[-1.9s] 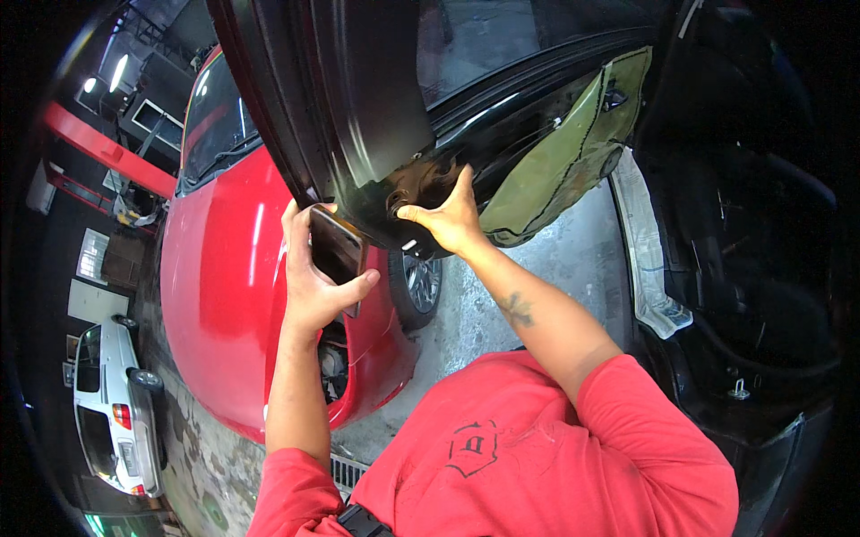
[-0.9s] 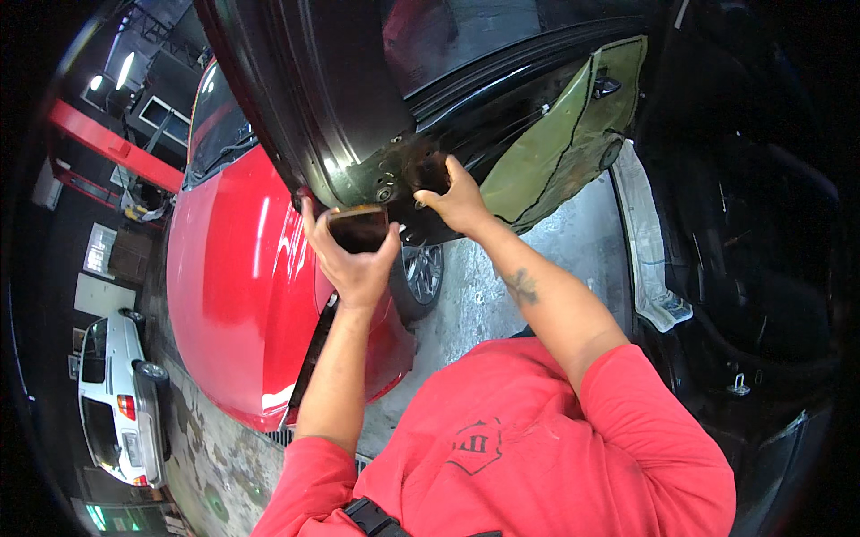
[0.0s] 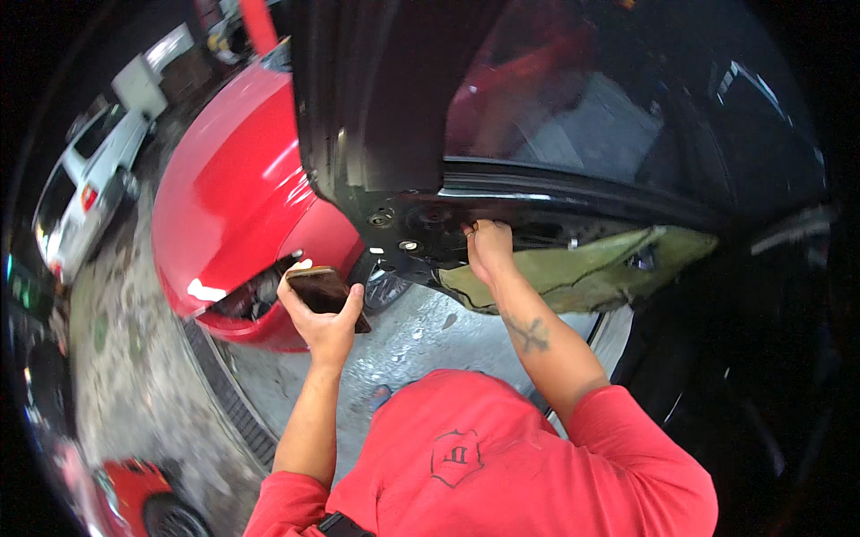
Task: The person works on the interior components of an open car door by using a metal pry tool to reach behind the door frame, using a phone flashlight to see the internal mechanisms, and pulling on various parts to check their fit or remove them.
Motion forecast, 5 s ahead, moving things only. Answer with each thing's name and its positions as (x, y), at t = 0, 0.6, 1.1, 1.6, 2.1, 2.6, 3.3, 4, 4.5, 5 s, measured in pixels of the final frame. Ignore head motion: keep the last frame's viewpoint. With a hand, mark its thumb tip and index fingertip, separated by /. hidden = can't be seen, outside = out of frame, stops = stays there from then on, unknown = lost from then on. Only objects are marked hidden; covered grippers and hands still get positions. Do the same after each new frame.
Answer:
smartphone with flashlight on: (322, 291) (342, 371) (342, 348) (334, 337) (338, 335) (347, 366) (328, 325) (445, 359) (465, 371) (409, 354)
thin metal pry tool: hidden hidden hidden hidden hidden hidden hidden (676, 411) (662, 416) (699, 418)
left hand: (353, 289)/(297, 269) (372, 361)/(313, 358) (374, 347)/(311, 333) (365, 340)/(305, 320) (373, 340)/(310, 315) (381, 364)/(314, 345) (346, 327)/(324, 293) (464, 364)/(464, 337) (479, 350)/(476, 350) (414, 314)/(410, 311)
right hand: (473, 211)/(470, 204) (443, 190)/(420, 187) (480, 160)/(456, 156) (485, 155)/(460, 149) (480, 173)/(458, 167) (467, 185)/(449, 176) (447, 252)/(450, 241) (637, 432)/(641, 434) (649, 431)/(650, 437) (712, 412)/(708, 416)

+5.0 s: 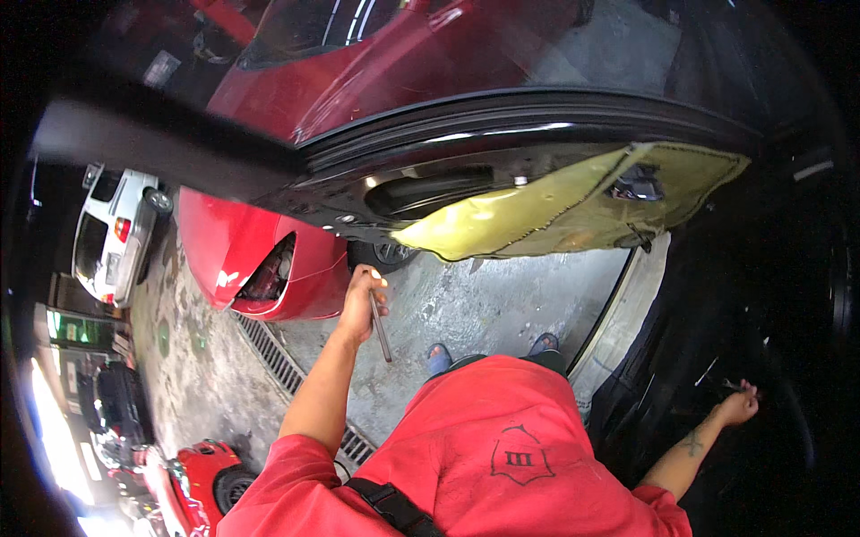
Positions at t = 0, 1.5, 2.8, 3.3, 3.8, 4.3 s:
smartphone with flashlight on: (378, 320) (287, 211) (266, 206) (263, 203) (323, 309) (398, 353)
thin metal pry tool: (735, 387) (277, 210) hidden hidden (469, 303) (704, 367)
left hand: (377, 280)/(375, 276) (319, 206)/(248, 186) (294, 206)/(222, 167) (290, 209)/(235, 159) (327, 268)/(328, 263) (412, 339)/(405, 323)
right hand: (750, 382)/(746, 384) (317, 211)/(316, 201) (319, 207)/(328, 198) (325, 225)/(350, 214) (489, 302)/(503, 319) (687, 377)/(679, 388)

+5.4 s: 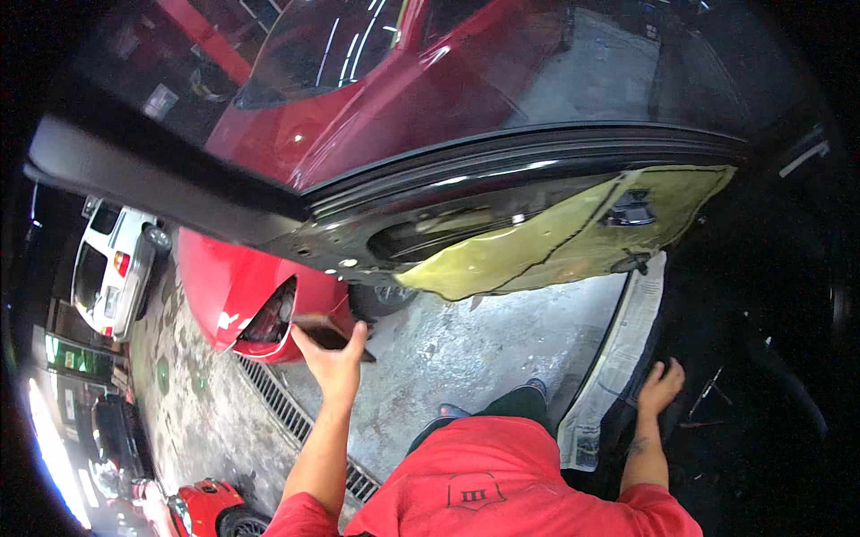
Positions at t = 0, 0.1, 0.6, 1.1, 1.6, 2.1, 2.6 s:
smartphone with flashlight on: (327, 333) (313, 307) (305, 283) (304, 279) (289, 296) (300, 262) (308, 235)
left hand: (368, 324)/(311, 312) (354, 301)/(298, 293) (332, 268)/(278, 258) (327, 255)/(286, 269) (313, 272)/(272, 289) (334, 258)/(284, 258) (338, 246)/(294, 231)
right hand: (659, 366)/(672, 362) (600, 359)/(613, 347) (406, 278)/(410, 260) (388, 264)/(394, 252) (395, 262)/(394, 255) (397, 261)/(408, 248) (419, 187)/(429, 158)

